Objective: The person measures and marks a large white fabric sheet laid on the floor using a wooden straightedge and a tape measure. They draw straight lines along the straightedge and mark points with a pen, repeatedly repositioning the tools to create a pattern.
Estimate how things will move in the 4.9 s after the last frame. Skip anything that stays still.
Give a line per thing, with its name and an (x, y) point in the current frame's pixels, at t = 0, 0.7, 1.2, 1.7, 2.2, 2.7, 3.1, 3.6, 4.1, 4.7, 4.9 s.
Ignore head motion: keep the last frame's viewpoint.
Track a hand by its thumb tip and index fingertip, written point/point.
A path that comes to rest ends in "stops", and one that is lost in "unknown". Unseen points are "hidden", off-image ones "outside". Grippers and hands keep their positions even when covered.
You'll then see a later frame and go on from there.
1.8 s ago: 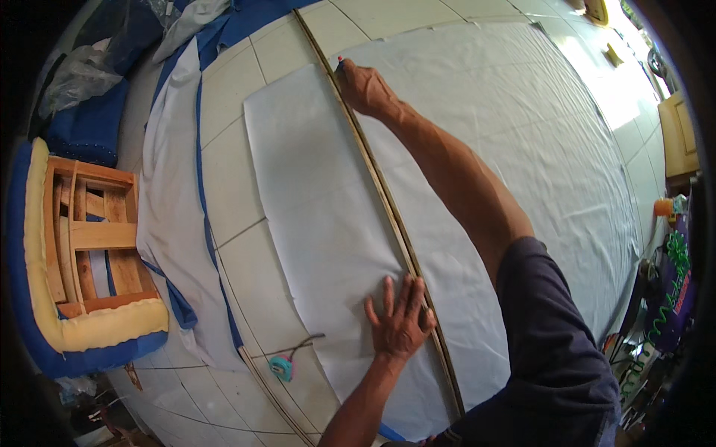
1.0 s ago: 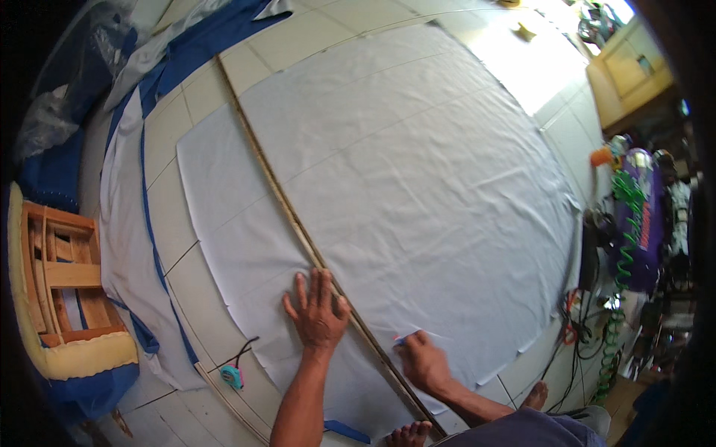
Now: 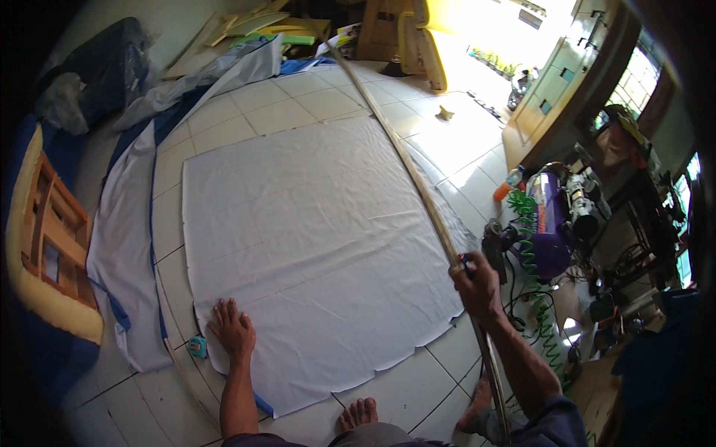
long dark wooden straightedge: (439, 223) (626, 275) (502, 224) (473, 224) (470, 215) stops
shorter pale wooden straightedge: (196, 393) (196, 393) (196, 393) (196, 393) (196, 393) (196, 393) (196, 393) (196, 393) (188, 431) (250, 243) (286, 277)
blue pen with red end: (467, 264) hidden hidden hidden hidden hidden hidden hidden hidden (352, 348) (380, 331)
large white fabric sheet: (319, 240) (369, 243) (345, 238) (308, 246) (290, 251) (331, 237) (315, 252) (316, 262) stops
left hand: (243, 318)/(229, 302) (256, 325)/(240, 309) (243, 298)/(233, 282) (268, 348)/(250, 336) (268, 347)/(247, 338) (236, 242)/(225, 229) (235, 310)/(221, 295) (209, 364)/(192, 357) outside (198, 187)/(208, 196) (240, 254)/(247, 261)
right hand: (457, 267)/(463, 259) (595, 106)/(597, 105) (522, 313)/(529, 300) (490, 301)/(496, 294) (373, 205)/(349, 192) (433, 240)/(414, 226) (442, 250)/(427, 234) (455, 275)/(442, 261) (421, 295)/(408, 286) (343, 359)/(339, 334) (377, 333)/(373, 322)

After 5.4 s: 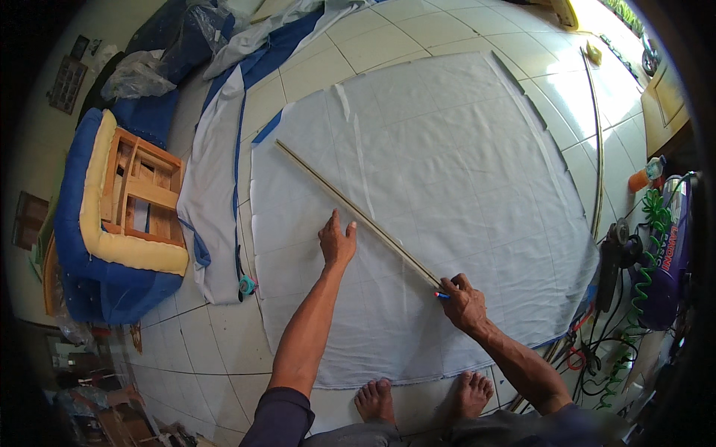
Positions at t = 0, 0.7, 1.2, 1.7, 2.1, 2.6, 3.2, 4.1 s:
shorter pale wooden straightedge: (369, 223) (356, 239) (344, 260) (337, 262) (338, 264) (339, 266) (324, 253) (328, 259)
blue pen with red end: (443, 295) (446, 299) (420, 332) (411, 342) (411, 343) (405, 333) (303, 191) (400, 261)
left hand: (353, 224)/(334, 210) (349, 251)/(330, 236) (330, 248)/(312, 232) (330, 252)/(315, 234) (330, 251)/(314, 232) (332, 253)/(315, 234) (347, 265)/(320, 236) (324, 266)/(313, 260)
right hand: (445, 298)/(443, 282) (449, 300)/(442, 284) (426, 332)/(420, 314) (415, 342)/(409, 325) (413, 346)/(409, 326) (401, 329)/(402, 317) (292, 197)/(296, 196) (393, 281)/(388, 265)

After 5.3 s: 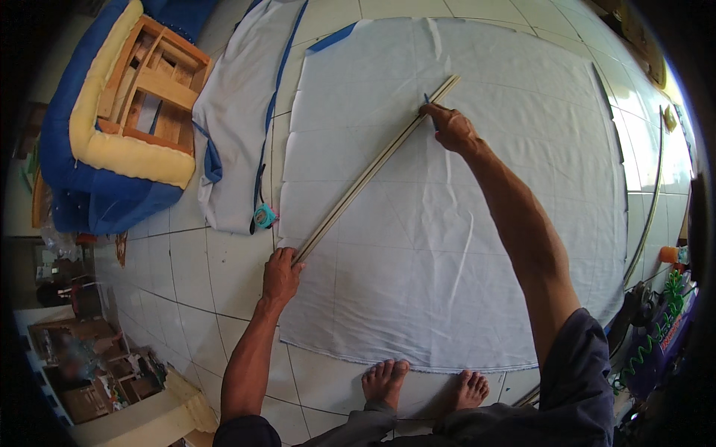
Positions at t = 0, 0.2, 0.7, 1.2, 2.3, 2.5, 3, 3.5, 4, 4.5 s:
shorter pale wooden straightedge: (352, 192) (353, 208) (353, 207) (365, 193) (358, 202) (357, 203) (369, 184) (452, 203) (453, 217) (456, 219)
blue pen with red end: (431, 110) (433, 104) (433, 104) (452, 114) (426, 138) (350, 252) (423, 285) (501, 284) (511, 300) (513, 300)
left hand: (305, 264)/(296, 253) (313, 275)/(305, 266) (325, 248)/(327, 220) (329, 242)/(358, 197) (329, 243)/(358, 199) (328, 239)/(359, 198) (359, 216)/(348, 205) (443, 207)/(423, 188) (445, 210)/(426, 173) (448, 211)/(428, 172)
right hand: (436, 131)/(422, 109) (441, 130)/(425, 110) (443, 131)/(425, 111) (436, 109)/(435, 110) (406, 144)/(412, 150) (349, 246)/(350, 238) (405, 304)/(407, 287) (474, 305)/(483, 287) (485, 320)/(494, 303) (488, 320)/(497, 302)

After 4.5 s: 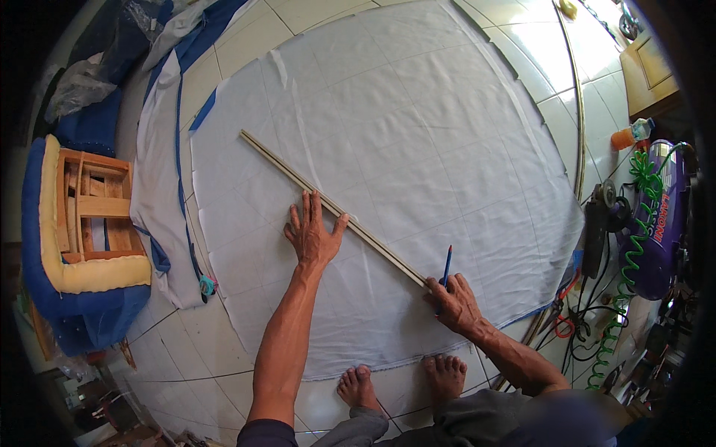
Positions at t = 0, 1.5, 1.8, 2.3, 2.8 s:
shorter pale wooden straightedge: (352, 223) (344, 238) (310, 206) (313, 218) (316, 221)
blue pen with red end: (446, 272) (440, 263) (407, 173) (364, 121) (358, 117)
left hand: (345, 219)/(314, 193) (325, 236)/(317, 220) (299, 247)/(287, 243) (310, 259)/(298, 254) (318, 265)/(306, 247)
right hand: (430, 300)/(429, 281) (436, 267)/(432, 250) (401, 175)/(400, 166) (355, 122)/(357, 123) (350, 121)/(354, 121)

